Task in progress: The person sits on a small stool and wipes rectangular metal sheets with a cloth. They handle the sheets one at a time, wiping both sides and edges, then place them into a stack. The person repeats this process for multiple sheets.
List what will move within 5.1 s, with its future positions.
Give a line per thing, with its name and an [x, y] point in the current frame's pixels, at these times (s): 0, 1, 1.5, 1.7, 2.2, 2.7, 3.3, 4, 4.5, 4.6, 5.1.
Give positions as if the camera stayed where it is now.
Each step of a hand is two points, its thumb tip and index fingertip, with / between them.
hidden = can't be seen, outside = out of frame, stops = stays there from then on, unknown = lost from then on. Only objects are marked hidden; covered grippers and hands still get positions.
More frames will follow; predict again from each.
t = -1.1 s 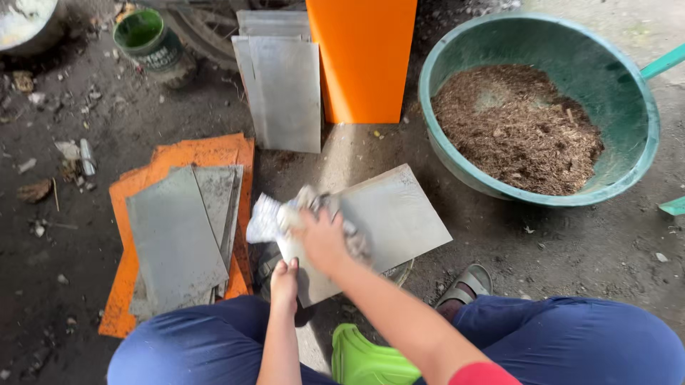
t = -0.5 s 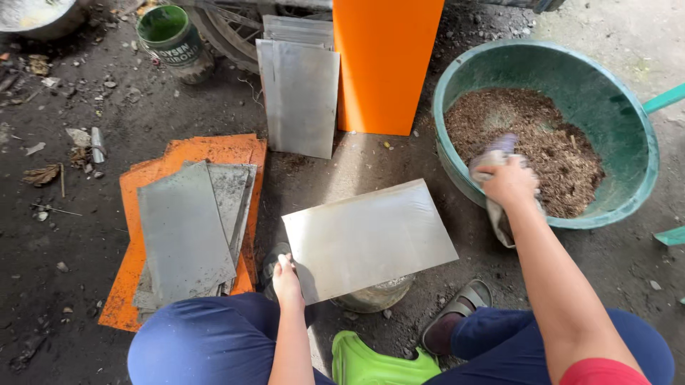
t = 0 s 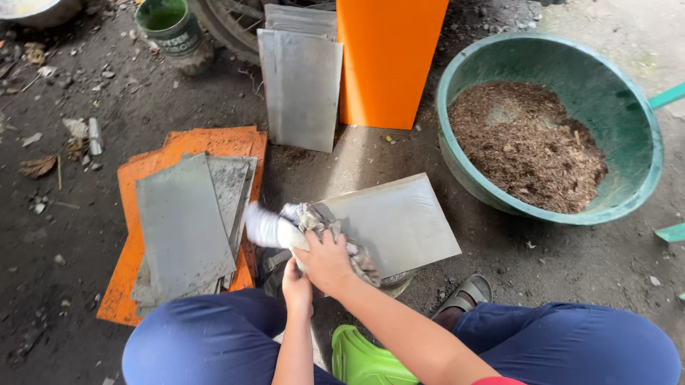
rectangular metal sheet: [377, 230] [354, 242] [360, 245] [359, 247] [303, 239] [367, 261] [365, 261] [367, 255] [378, 242] [380, 241] [368, 237]
beige and purple cloth: [310, 233] [413, 212] [511, 216] [515, 218] [506, 219] [330, 232] [481, 192] [471, 212] [332, 252] [324, 257] [483, 222]
left hand: [311, 262]/[302, 248] [337, 300]/[326, 289] [409, 228]/[407, 199] [431, 215]/[421, 198] [257, 170]/[242, 181] [283, 246]/[287, 252] [283, 254]/[288, 258] [290, 250]/[294, 255] [295, 260]/[308, 261] [300, 264]/[310, 261] [307, 253]/[301, 252]
right hand: [315, 259]/[309, 243] [419, 228]/[415, 217] [524, 205]/[525, 169] [531, 206]/[522, 171] [519, 205]/[520, 174] [332, 252]/[317, 239] [469, 192]/[476, 159] [470, 225]/[484, 190] [348, 280]/[324, 258] [335, 281]/[315, 265] [472, 221]/[471, 201]

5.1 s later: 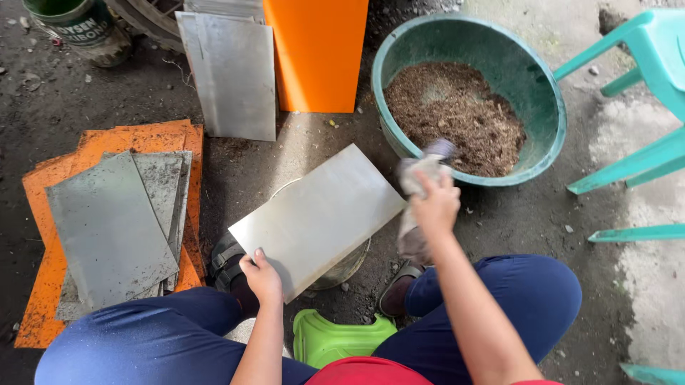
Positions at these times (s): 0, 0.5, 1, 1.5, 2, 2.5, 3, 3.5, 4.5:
rectangular metal sheet: [317, 221] [309, 220] [312, 188] [301, 200] [292, 198] [289, 205] [294, 202] [283, 214] [276, 211]
beige and purple cloth: [422, 195] [389, 203] [394, 127] [390, 135] [430, 126] [381, 169] [433, 115] [386, 208] [420, 157]
left hand: [256, 245]/[250, 245] [247, 237]/[239, 232] [250, 199]/[247, 193] [227, 234]/[224, 228] [218, 236]/[211, 222] [217, 239]/[207, 226] [237, 235]/[226, 220] [220, 229]/[221, 217] [191, 240]/[182, 219]
right hand: [412, 195]/[409, 176] [385, 225]/[389, 207] [392, 167]/[389, 126] [397, 150]/[390, 135] [445, 132]/[446, 102] [383, 163]/[376, 145] [437, 134]/[435, 106] [396, 197]/[394, 181] [418, 167]/[433, 144]

